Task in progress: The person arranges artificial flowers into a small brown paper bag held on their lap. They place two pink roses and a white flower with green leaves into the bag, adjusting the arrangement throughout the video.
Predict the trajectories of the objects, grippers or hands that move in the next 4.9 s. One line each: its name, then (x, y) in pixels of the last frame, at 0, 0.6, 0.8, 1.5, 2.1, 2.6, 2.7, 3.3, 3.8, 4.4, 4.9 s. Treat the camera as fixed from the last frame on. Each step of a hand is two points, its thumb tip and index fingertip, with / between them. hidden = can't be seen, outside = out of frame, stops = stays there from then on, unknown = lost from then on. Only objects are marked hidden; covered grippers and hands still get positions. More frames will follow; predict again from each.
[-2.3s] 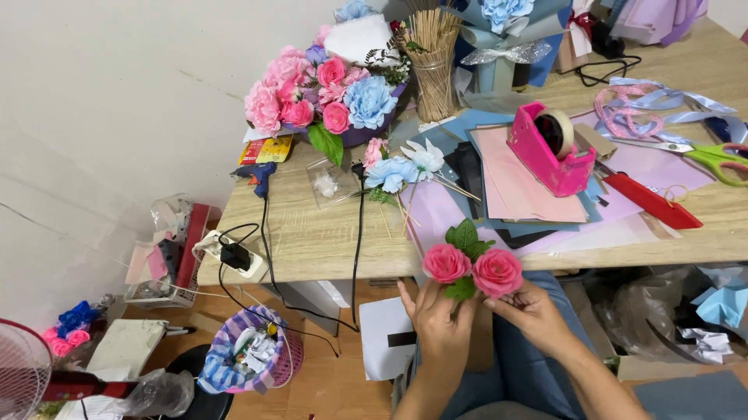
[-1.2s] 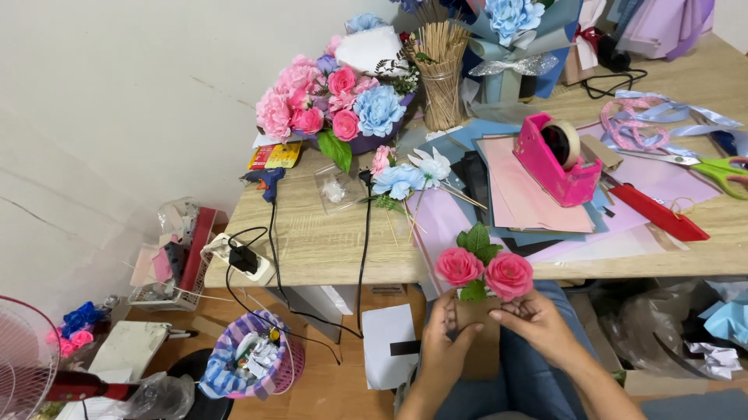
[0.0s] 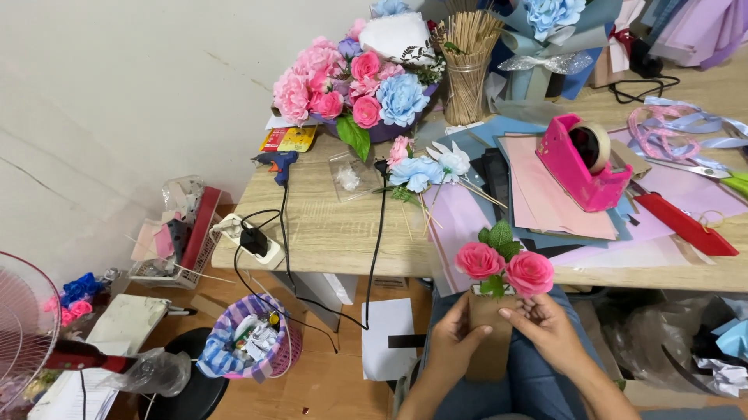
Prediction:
left hand: (489, 327)/(476, 287) (492, 327)/(480, 288) (492, 327)/(481, 288) (489, 327)/(478, 289) (491, 327)/(479, 287) (461, 312)/(450, 290) (465, 316)/(454, 291) (485, 329)/(474, 295) (485, 328)/(475, 296) (459, 305)/(453, 289) (421, 211)/(422, 217)
right hand: (504, 314)/(506, 299) (504, 313)/(505, 299) (504, 315)/(508, 303) (502, 314)/(503, 302) (502, 314)/(502, 301) (502, 316)/(504, 302) (502, 315)/(506, 302) (503, 316)/(504, 300) (503, 314)/(503, 299) (505, 312)/(509, 301) (502, 307)/(509, 280)

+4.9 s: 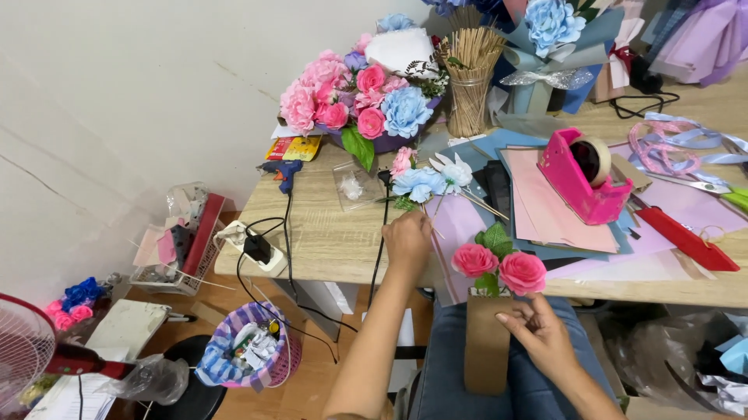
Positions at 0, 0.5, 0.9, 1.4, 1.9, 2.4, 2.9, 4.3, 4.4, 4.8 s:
small pale blue flower on a stick: (456, 176) (456, 176) (456, 176) (456, 176) (456, 176) (456, 179) (448, 167) (419, 154) stops
left hand: (423, 222)/(424, 228) (421, 211)/(416, 213) (423, 213)/(417, 213) (427, 210)/(418, 210) (421, 210)/(415, 210) (420, 201)/(414, 201) (423, 205)/(422, 203) (412, 198)/(414, 198) (411, 201)/(414, 201) (410, 205)/(409, 192)

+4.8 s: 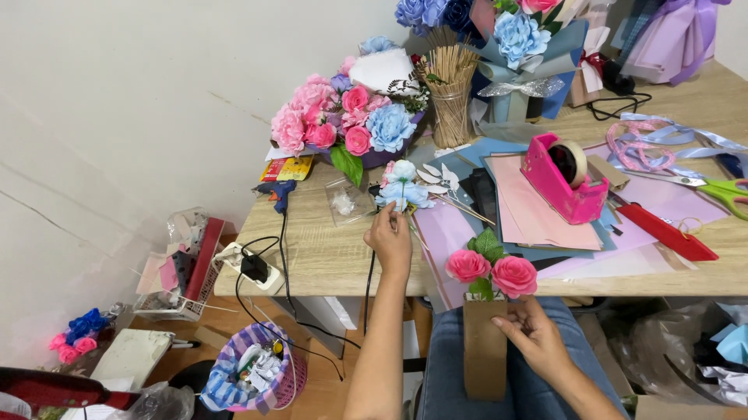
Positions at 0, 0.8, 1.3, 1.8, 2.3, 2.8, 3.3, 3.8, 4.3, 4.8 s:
white leaf sprig: (439, 180) (440, 182) (450, 184) (454, 207) (452, 211) (437, 191) (410, 158) (416, 192) (397, 211) (396, 222)
left hand: (398, 216)/(397, 204) (456, 221)/(464, 215) (461, 228)/(469, 224) (434, 252)/(440, 241) (444, 256)/(426, 250) (429, 225)/(431, 230) (422, 213)/(424, 212) (429, 246)/(434, 241) (419, 259)/(422, 256) (419, 272)/(425, 270)
right hand: (497, 321)/(502, 297) (499, 322)/(505, 293) (503, 323)/(506, 298) (500, 324)/(504, 297) (499, 323)/(503, 299) (500, 323)/(505, 297) (499, 324)/(503, 297) (496, 323)/(504, 295) (489, 329)/(507, 283) (516, 310)/(519, 297)

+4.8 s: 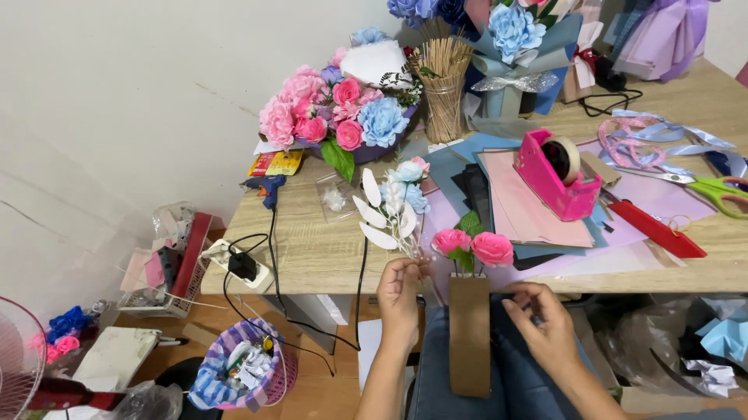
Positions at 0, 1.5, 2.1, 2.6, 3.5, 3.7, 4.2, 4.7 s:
white leaf sprig: (388, 215) (458, 240) (470, 239) (479, 245) (451, 241) (467, 243) (457, 244) (444, 244)
left hand: (412, 266)/(418, 264) (455, 295)/(460, 291) (454, 301)/(465, 296) (445, 300)/(458, 297) (455, 297)/(463, 288) (460, 302)/(466, 290) (445, 302)/(433, 289) (430, 302)/(452, 283)
right hand: (509, 303)/(512, 290) (503, 296)/(494, 278) (501, 291)/(507, 271) (518, 286)/(505, 283) (470, 334)/(469, 331) (473, 333)/(469, 333) (480, 330)/(479, 325) (478, 328)/(483, 320)

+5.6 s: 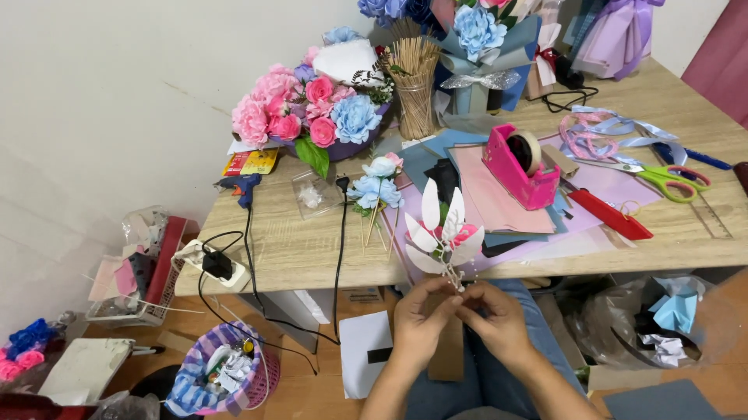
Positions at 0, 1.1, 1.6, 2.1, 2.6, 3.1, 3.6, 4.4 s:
brown paper bag with two pink roses: (448, 341) (443, 296) (447, 297) (453, 323) (457, 322) (448, 319) (438, 314) (448, 332)
white leaf sprig: (444, 233) (495, 201) (521, 205) (587, 188) (563, 176) (577, 182) (535, 215) (543, 197)
left hand: (457, 296)/(454, 280) (432, 286)/(430, 276) (443, 299)/(419, 273) (446, 335)/(431, 297) (446, 333)/(437, 296) (437, 330)/(431, 294) (430, 326)/(420, 288) (437, 336)/(435, 296)
right hand: (457, 304)/(460, 304) (488, 258)/(491, 260) (503, 253)/(504, 252) (555, 257)/(558, 241) (533, 250)/(538, 237) (546, 258)/(556, 245) (505, 279)/(511, 271) (515, 252)/(519, 242)

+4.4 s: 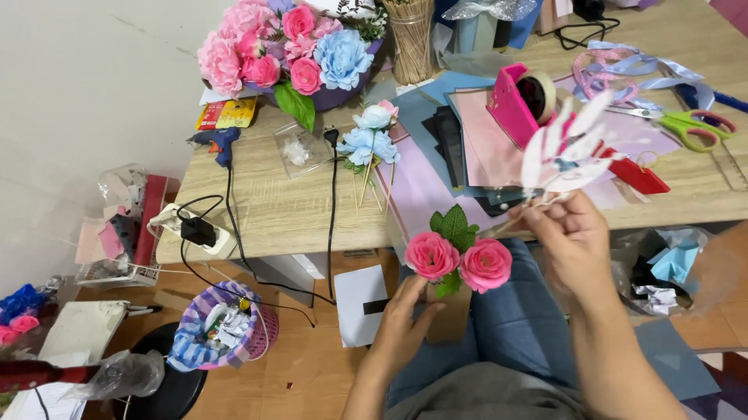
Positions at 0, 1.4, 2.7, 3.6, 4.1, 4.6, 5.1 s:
white leaf sprig: (566, 152) (488, 167) (459, 170) (473, 182) (468, 191) (459, 188) (461, 187)
left hand: (440, 304)/(438, 264) (437, 303)/(436, 271) (435, 299)/(425, 264) (437, 306)/(430, 272) (436, 305)/(427, 267) stops
right hand: (528, 215)/(534, 203) (480, 229)/(478, 220) (480, 218)/(467, 218) (467, 257)/(464, 252) (459, 261)/(460, 259) (473, 253)/(462, 238) (530, 235)/(522, 182)

